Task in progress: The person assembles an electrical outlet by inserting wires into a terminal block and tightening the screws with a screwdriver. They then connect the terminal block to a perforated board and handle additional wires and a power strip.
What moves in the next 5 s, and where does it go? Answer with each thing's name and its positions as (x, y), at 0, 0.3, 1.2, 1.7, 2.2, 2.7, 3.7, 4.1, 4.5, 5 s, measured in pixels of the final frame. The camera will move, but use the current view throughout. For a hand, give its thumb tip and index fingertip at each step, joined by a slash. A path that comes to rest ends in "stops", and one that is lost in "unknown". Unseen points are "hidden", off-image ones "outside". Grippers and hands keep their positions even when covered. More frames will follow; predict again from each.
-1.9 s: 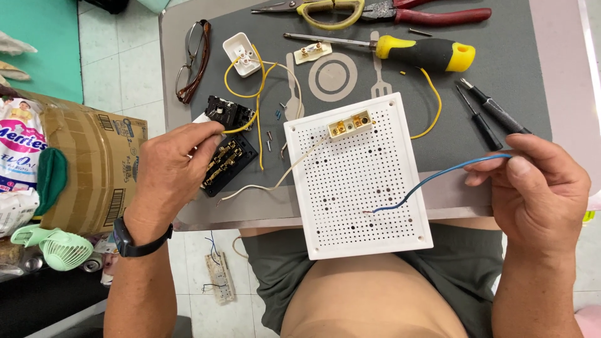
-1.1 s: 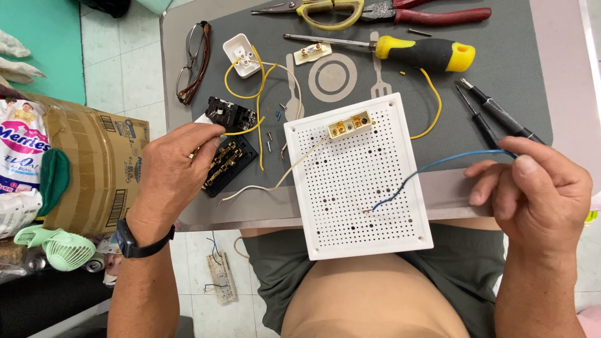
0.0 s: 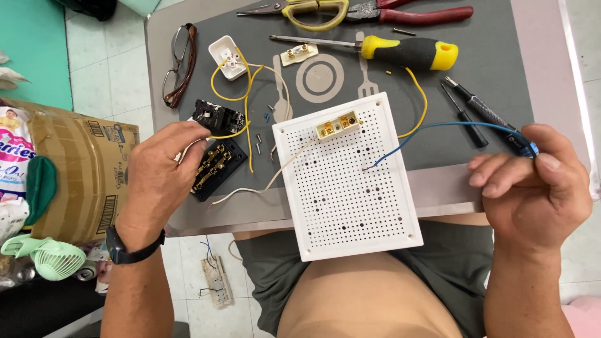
white perforated board: (347, 178) (347, 178) (347, 178) (347, 178) (347, 178) (347, 178) (347, 178) (314, 178) (341, 212) (333, 213)
cream terminal block with wires: (337, 126) (337, 126) (336, 125) (312, 112) (219, 87) (218, 101) (230, 220) (270, 179) (314, 193) (270, 186)
blue wire: (449, 123) (449, 117) (479, 115) (410, 82) stops
yellow wire: (212, 137) (210, 138) (195, 143) stops
left hand: (200, 141)/(208, 133) (198, 140)/(208, 133) (346, 140)/(338, 97) (322, 119)/(316, 100) (197, 90)/(199, 46) (222, 137)/(148, 47) (265, 230)/(233, 202) (279, 190)/(261, 174) (315, 203)/(302, 181) (275, 196)/(262, 173)
right hand: (542, 167)/(523, 129) (538, 162)/(523, 129) (532, 189)/(530, 154) (474, 173)/(490, 134) (483, 165)/(507, 129) (332, 225)/(375, 162) (401, 232)/(398, 203) (380, 194)/(385, 187) (422, 249)/(420, 234) (467, 235)/(472, 230)

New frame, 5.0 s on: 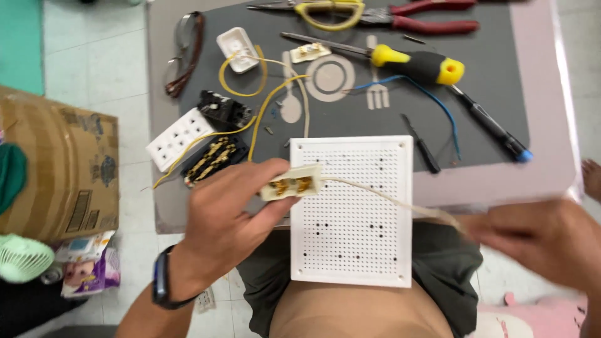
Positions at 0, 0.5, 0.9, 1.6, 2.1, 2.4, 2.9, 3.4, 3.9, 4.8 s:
white perforated board: (351, 211) (351, 211) (360, 223) (360, 213) (360, 212) (364, 218) (363, 225) (351, 228) (362, 225) (373, 228)
cream terminal block with wires: (291, 183) (304, 144) (346, 146) (340, 146) (339, 148) (345, 154) (349, 160) (354, 166) (355, 165) (355, 169)
left hand: (296, 193)/(285, 169) (307, 163)/(307, 141) (346, 161)/(330, 155) (340, 159)/(326, 159) (339, 162)/(331, 157) (344, 167)/(341, 156) (349, 174)/(346, 154) (357, 179)/(347, 161) (358, 180)/(350, 157) (363, 188)/(351, 164)
right hand: (473, 237)/(476, 232) (402, 159)/(402, 144) (413, 174)/(412, 171) (420, 191)/(416, 183) (410, 196)/(403, 184) (403, 188)/(401, 176) (405, 179)/(400, 179) (418, 182)/(417, 182) (409, 184)/(410, 177) (425, 188)/(408, 135)

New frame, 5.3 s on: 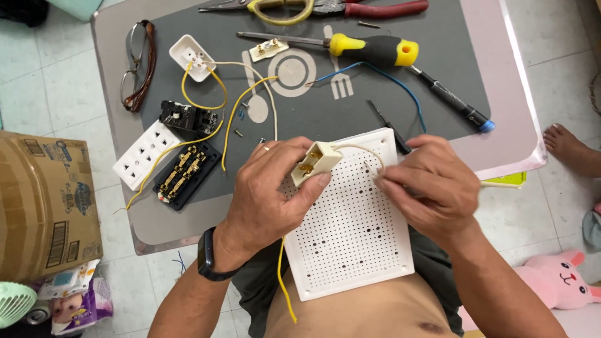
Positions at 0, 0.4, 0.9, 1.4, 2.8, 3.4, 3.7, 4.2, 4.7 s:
cream terminal block with wires: (315, 163) (317, 169) (320, 176) (333, 165) (357, 152) (358, 152) (356, 154) (345, 157) (353, 162)
left hand: (325, 175)/(312, 156) (330, 181)/(311, 163) (333, 186)/(315, 167) (330, 178)/(328, 158) (286, 165)/(290, 164) (279, 163)/(282, 161) (296, 171)/(292, 173) (305, 178)/(305, 178) (305, 174)/(308, 179)
right hand: (375, 177)/(384, 175) (379, 169)/(384, 165) (378, 170)/(386, 163) (347, 174)/(346, 140) (358, 161)/(355, 142) (360, 162)/(357, 142) (358, 164)/(354, 143) (345, 171)/(348, 140) (349, 169)/(353, 154)

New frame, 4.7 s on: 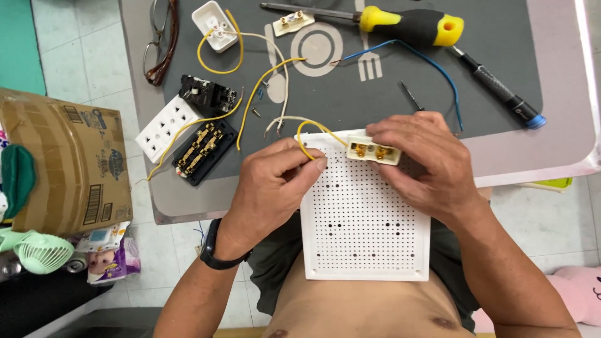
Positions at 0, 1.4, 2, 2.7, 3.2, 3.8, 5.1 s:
white perforated board: (364, 207) (371, 225) (367, 219) (351, 189) (352, 184) (352, 172) hidden
cream terminal block with wires: (374, 151) (394, 184) (373, 167) (341, 146) (341, 145) (340, 118) (327, 106)
left hand: (320, 161)/(323, 166) (266, 145)/(281, 136) (336, 187)/(336, 148) (317, 154)/(326, 133) (338, 156)/(329, 134) (330, 127)/(330, 110) (254, 167)/(250, 163)
right hand: (368, 159)/(375, 143) (391, 194)/(398, 176) (369, 174)/(378, 159) (397, 225)/(404, 221) (398, 227)/(390, 212) (398, 211)/(390, 200) unknown

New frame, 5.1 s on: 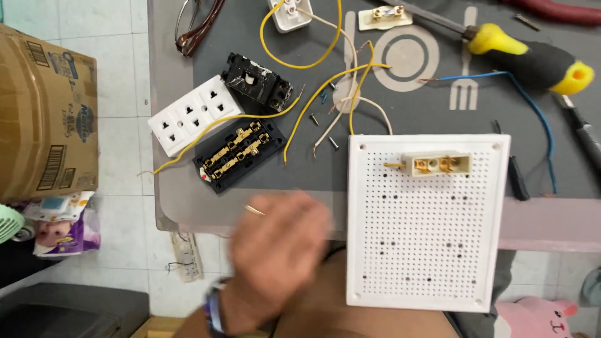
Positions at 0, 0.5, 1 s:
left hand: (319, 221)/(314, 213) (296, 119)/(296, 131) (280, 142)/(271, 152)

